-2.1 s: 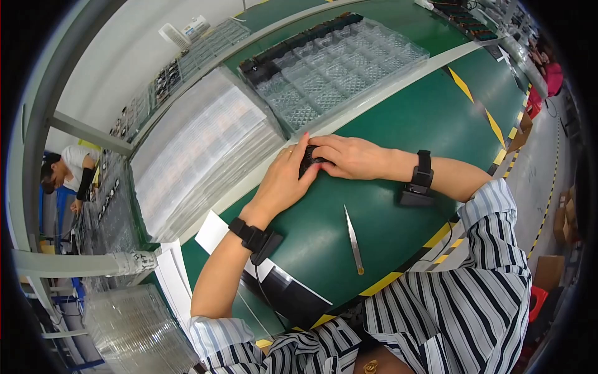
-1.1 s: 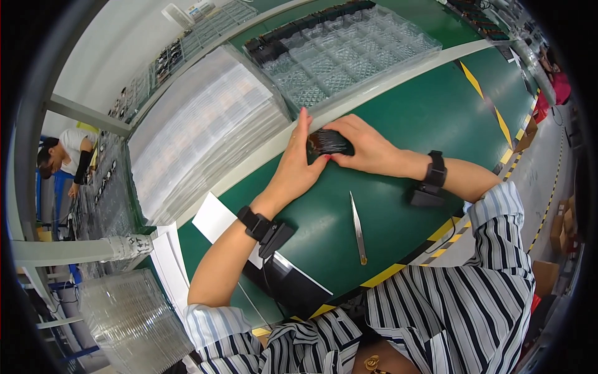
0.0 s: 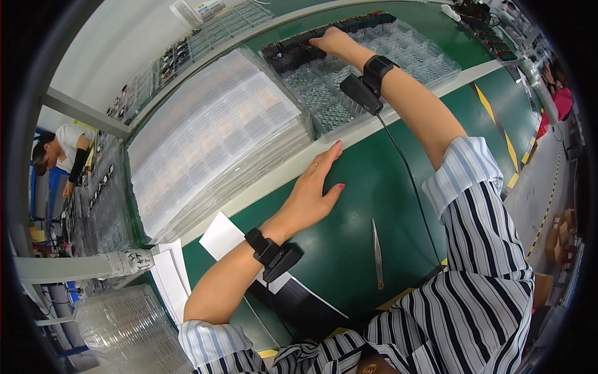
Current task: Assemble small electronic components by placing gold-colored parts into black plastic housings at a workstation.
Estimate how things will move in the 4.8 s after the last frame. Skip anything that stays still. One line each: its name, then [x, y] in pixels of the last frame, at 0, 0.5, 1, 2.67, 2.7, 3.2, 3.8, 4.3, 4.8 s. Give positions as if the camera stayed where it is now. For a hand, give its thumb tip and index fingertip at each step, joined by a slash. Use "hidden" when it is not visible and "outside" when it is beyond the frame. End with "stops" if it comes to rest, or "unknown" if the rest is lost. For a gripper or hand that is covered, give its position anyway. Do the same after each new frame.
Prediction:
right hand: [306, 46]/[322, 42] [298, 50]/[317, 43] [305, 49]/[316, 49] [298, 47]/[317, 46] [296, 48]/[316, 46] [301, 43]/[311, 43] [295, 52]/[298, 46] [299, 53]/[296, 48] [300, 56]/[295, 48]

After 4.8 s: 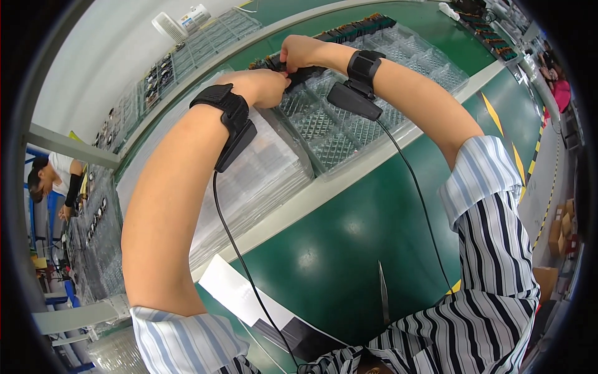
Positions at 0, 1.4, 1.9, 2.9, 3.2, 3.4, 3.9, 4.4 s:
left hand: [272, 91]/[290, 82] [266, 91]/[289, 81] [265, 92]/[289, 84] [271, 91]/[293, 82] [265, 92]/[291, 80] [261, 92]/[290, 80] [265, 84]/[288, 75] [269, 79]/[291, 69]
right hand: [293, 71]/[287, 62] [290, 63]/[290, 53] [286, 69]/[287, 60] [287, 55]/[291, 56] [297, 32]/[299, 29] [310, 35]/[311, 32] [299, 73]/[308, 61] [297, 62]/[316, 61]

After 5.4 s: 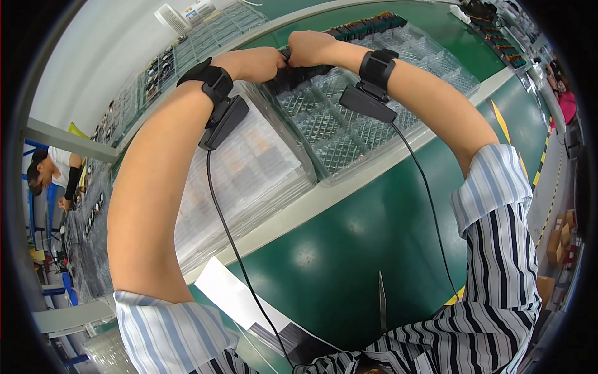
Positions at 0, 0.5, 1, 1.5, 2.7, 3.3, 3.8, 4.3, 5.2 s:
left hand: [270, 68]/[283, 71] [278, 74]/[295, 68] [280, 77]/[295, 71] [274, 80]/[300, 72] [257, 81]/[264, 82] [216, 79]/[237, 46] [177, 177]/[199, 116] [182, 184]/[200, 124] [184, 188]/[201, 137]
right hand: [289, 64]/[297, 56] [323, 45]/[327, 49] [325, 59]/[315, 54] [310, 78]/[316, 61] [323, 57]/[321, 48] [324, 63]/[322, 63] [328, 67]/[315, 61] [286, 55]/[287, 51] [270, 59]/[266, 57]

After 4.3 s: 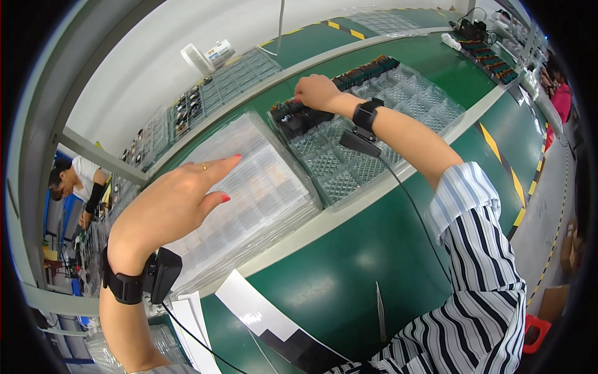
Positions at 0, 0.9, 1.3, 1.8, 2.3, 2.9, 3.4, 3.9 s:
left hand: [220, 199]/[236, 157] [219, 204]/[235, 167] [221, 203]/[233, 168] [218, 201]/[232, 166] [207, 214]/[219, 174] [206, 223]/[218, 183] [217, 222]/[229, 183] [217, 222]/[230, 181]
right hand: [299, 99]/[299, 95] [285, 102]/[282, 100] [277, 107]/[274, 105] [276, 111]/[270, 112] [376, 53]/[371, 45] [383, 60]/[385, 59] [381, 56]/[390, 56] [380, 58]/[383, 57]

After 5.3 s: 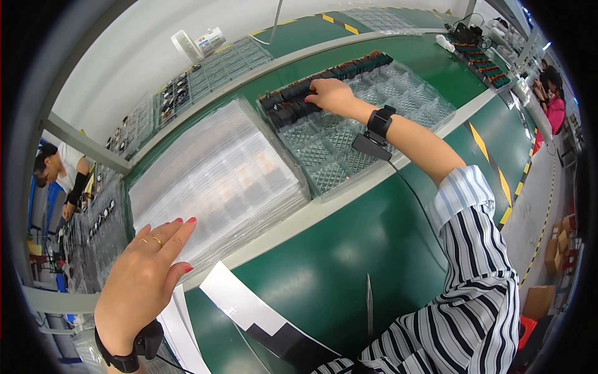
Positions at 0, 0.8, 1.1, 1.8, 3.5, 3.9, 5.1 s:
clear plastic tray: hidden hidden hidden hidden [187, 194] [202, 164] hidden
right hand: [308, 99]/[315, 93] [326, 91]/[323, 90] [314, 101]/[310, 93] [308, 110]/[302, 99] [270, 175]/[272, 165] [300, 153]/[293, 149] unknown

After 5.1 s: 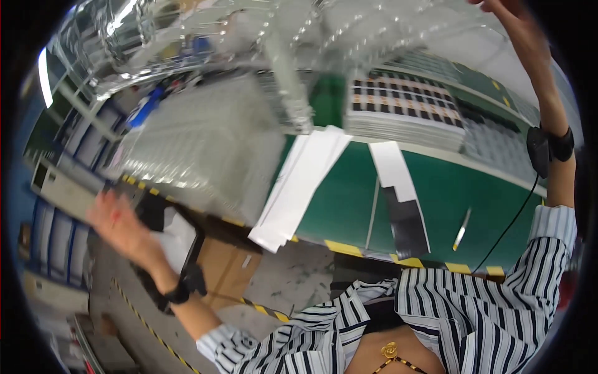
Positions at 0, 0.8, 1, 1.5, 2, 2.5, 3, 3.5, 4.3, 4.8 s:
black display module with gold ribbon: hidden hidden hidden [356, 77] [353, 78] [352, 76] [354, 80] [350, 80] [365, 74] [378, 79]
black display module with gold ribbon: hidden hidden hidden [343, 85] [343, 85] [344, 85] [345, 84] [344, 85] [346, 83] [357, 92]
left hand: [104, 227]/[83, 220] [145, 175]/[130, 175] [128, 182]/[115, 186] [338, 97]/[342, 90] [340, 90]/[333, 90] [344, 90]/[334, 92] [343, 86]/[334, 89] [341, 85]/[332, 89] [348, 94]/[338, 93] [355, 101]/[346, 96]

